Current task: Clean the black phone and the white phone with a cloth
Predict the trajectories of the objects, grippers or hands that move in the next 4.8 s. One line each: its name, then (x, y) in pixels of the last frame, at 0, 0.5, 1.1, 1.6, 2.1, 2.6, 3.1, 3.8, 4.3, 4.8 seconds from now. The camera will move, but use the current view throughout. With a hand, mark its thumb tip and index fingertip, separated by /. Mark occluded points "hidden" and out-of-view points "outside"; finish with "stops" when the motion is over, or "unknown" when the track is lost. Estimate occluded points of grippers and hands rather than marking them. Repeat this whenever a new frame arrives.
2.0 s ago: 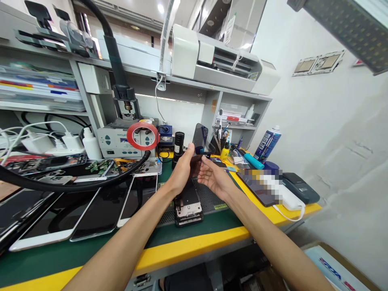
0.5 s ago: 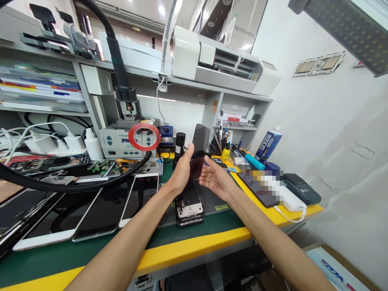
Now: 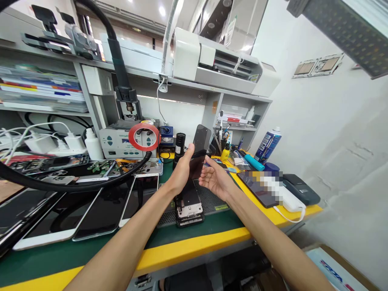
left hand: (194, 143)/(208, 147) (198, 145)/(208, 154) (203, 164)/(203, 153) (202, 164)/(202, 154) (203, 166)/(204, 157) (203, 166)/(203, 160) (203, 166)/(204, 158) (201, 159)/(203, 156) (196, 149)/(196, 154) (196, 151)/(193, 155)
right hand: (206, 157)/(204, 170) (206, 157)/(203, 169) (204, 158)/(204, 170) (203, 159)/(203, 171) (203, 159)/(205, 172) (203, 160)/(204, 172) (203, 160)/(205, 172) (205, 159)/(203, 169) (205, 162)/(201, 170) (200, 178)/(196, 163)

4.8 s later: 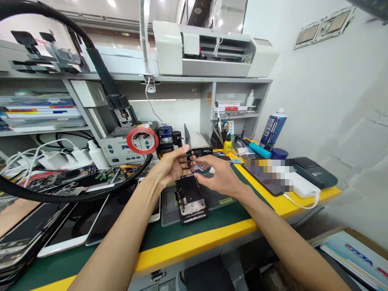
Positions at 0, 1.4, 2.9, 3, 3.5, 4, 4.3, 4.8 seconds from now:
left hand: (190, 147)/(189, 153) (190, 147)/(190, 153) (194, 150)/(196, 157) (194, 150)/(196, 157) (193, 150)/(194, 156) (191, 149)/(194, 154) stops
right hand: (198, 174)/(192, 160) (198, 173)/(201, 173) (199, 172)/(208, 175) (199, 172)/(207, 176) (199, 172)/(206, 176) (201, 171)/(207, 179) stops

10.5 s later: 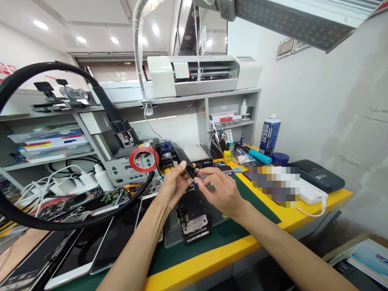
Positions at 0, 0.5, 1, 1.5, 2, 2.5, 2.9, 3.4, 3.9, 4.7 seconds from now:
left hand: (186, 162)/(192, 164) (186, 162)/(192, 163) (187, 161)/(192, 162) (188, 161)/(193, 161) (187, 162)/(191, 159) (186, 163)/(191, 158) (187, 167)/(192, 159) (184, 164)/(189, 156) (186, 162)/(191, 158) (184, 163)/(186, 160)
right hand: (200, 182)/(204, 188) (200, 181)/(204, 189) (202, 180)/(206, 189) (201, 180)/(206, 188) (201, 180)/(207, 187) (200, 183)/(210, 190) (198, 187)/(209, 196) (200, 182)/(211, 191) (202, 180)/(211, 192) (201, 181)/(205, 192)

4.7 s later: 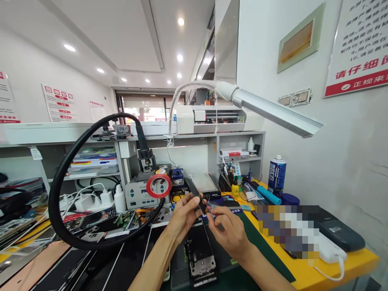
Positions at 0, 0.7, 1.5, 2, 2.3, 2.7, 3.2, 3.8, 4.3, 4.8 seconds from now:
black phone screen panel: (195, 192) (195, 196) (181, 180) (184, 185) (184, 184) (183, 184) (185, 185) (188, 187) stops
small translucent plastic pry card: (210, 212) (207, 209) (204, 202) (208, 206) (208, 205) (208, 205) (207, 206) (209, 196) (212, 196) (213, 197)
left hand: (200, 198)/(201, 195) (198, 201)/(199, 193) (185, 183)/(187, 181) (189, 189)/(191, 186) (189, 188)/(190, 187) (189, 188)/(190, 186) (188, 189)/(191, 185) (185, 190)/(193, 185) stops
right hand: (212, 217)/(216, 228) (209, 218)/(213, 225) (200, 198)/(195, 196) (204, 203)/(202, 203) (204, 203)/(203, 203) (204, 203)/(201, 203) (203, 205)/(201, 204) (204, 208)/(203, 207) (205, 212)/(204, 209) (206, 214)/(205, 210)

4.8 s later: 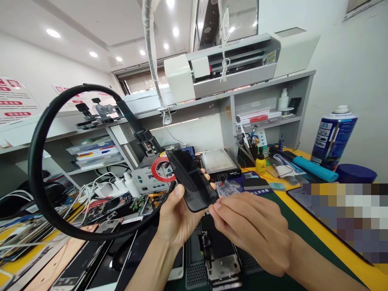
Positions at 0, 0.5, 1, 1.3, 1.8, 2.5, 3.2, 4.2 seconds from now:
black phone screen panel: (192, 179) (192, 180) (194, 182) (193, 184) (189, 186) (190, 188) (192, 182) (190, 180)
left hand: (182, 184)/(201, 171) (181, 186)/(202, 172) (181, 186)/(202, 172) (180, 190)/(204, 171) (178, 198)/(205, 171) (180, 201)/(207, 173) (184, 189)/(207, 171) (183, 189)/(204, 169)
right hand: (218, 217)/(215, 213) (219, 218)/(216, 213) (220, 222)/(215, 217) (218, 224)/(216, 222) (223, 232)/(213, 227) (216, 228)/(216, 231) (217, 217)/(218, 219) (219, 216)/(217, 216)

